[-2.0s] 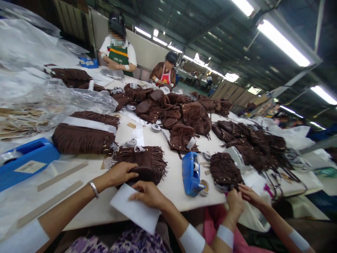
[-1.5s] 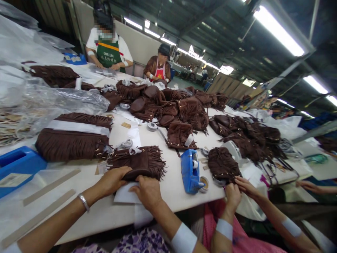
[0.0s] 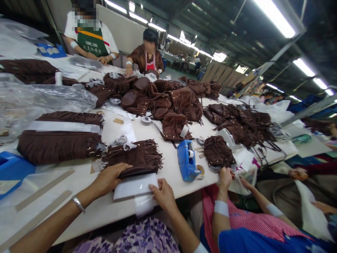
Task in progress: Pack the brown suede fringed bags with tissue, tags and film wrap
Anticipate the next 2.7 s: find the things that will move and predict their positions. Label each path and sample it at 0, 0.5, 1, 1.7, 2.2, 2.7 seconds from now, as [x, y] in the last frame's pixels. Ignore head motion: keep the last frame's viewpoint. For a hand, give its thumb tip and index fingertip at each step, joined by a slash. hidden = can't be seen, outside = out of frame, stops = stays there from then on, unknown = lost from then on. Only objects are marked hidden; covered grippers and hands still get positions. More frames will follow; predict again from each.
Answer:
left hand: [123, 178]/[133, 168] [125, 178]/[136, 167] [128, 182]/[137, 167] [129, 191]/[139, 176] [129, 190]/[139, 178] [136, 190]/[142, 177]
right hand: [152, 185]/[156, 185] [149, 176]/[154, 179] [151, 175]/[154, 179] [150, 187]/[149, 171] [145, 188]/[142, 178] [144, 186]/[144, 180]

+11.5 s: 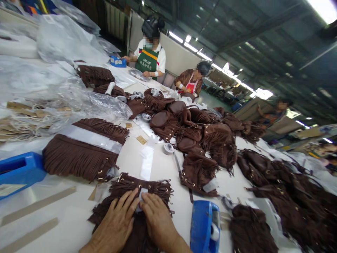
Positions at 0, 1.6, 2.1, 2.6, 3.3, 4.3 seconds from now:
brown suede fringed bag: [135, 211] hidden [136, 208] [132, 220] [131, 218] [130, 217]
long translucent film strip: [146, 163] [147, 165] [150, 164] [145, 188] [141, 204] [141, 209]
right hand: [145, 216]/[138, 205] [152, 149]/[152, 149] [158, 160]/[161, 160] [150, 218]/[146, 214] [144, 226]/[136, 226] [144, 221]/[138, 217]

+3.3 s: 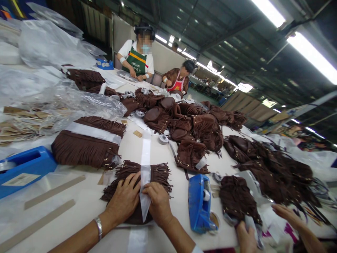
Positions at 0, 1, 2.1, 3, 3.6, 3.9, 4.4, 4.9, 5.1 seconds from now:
long translucent film strip: [145, 179] [145, 183] outside outside outside outside outside [136, 243] [136, 243]
right hand: [150, 194]/[143, 194] [149, 191]/[144, 188] outside outside outside outside [219, 215]/[215, 208] [157, 174]/[158, 174] [151, 145]/[149, 140]

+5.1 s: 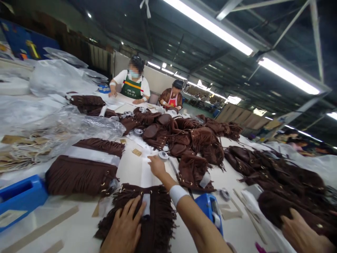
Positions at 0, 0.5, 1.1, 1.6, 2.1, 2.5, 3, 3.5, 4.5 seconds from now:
brown suede fringed bag: [138, 219] [140, 210] [138, 219] [137, 222] [136, 223] [134, 226] [139, 210] [136, 218] [139, 225]
long translucent film strip: [146, 172] [146, 172] [145, 186] [145, 216] [145, 216] [144, 219] [146, 205] [144, 216] outside
brown suede fringed bag: [292, 214] [292, 214] [292, 214] [292, 214] [292, 214] [292, 214] [163, 142] [142, 129] [142, 129]
left hand: [133, 224]/[147, 203] [130, 222]/[146, 201] [138, 224]/[144, 209] [136, 225]/[142, 209] [136, 225]/[147, 214] [139, 226]/[147, 212] [136, 222]/[147, 208] [141, 225]/[147, 209] [142, 232]/[146, 215]
right hand: [150, 164]/[149, 159] [149, 156]/[150, 155] [142, 213]/[140, 213] [142, 249]/[141, 246] outside/[140, 252] [163, 200]/[163, 193] [164, 138]/[166, 138] [158, 206]/[158, 212] outside

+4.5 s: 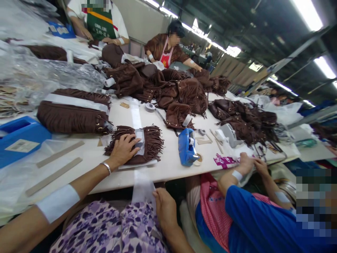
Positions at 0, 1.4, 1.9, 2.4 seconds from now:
long translucent film strip: [142, 179] [139, 144] stops
right hand: [156, 194]/[153, 195] [142, 136]/[142, 136] [143, 137]/[143, 133] [142, 136]/[141, 133]

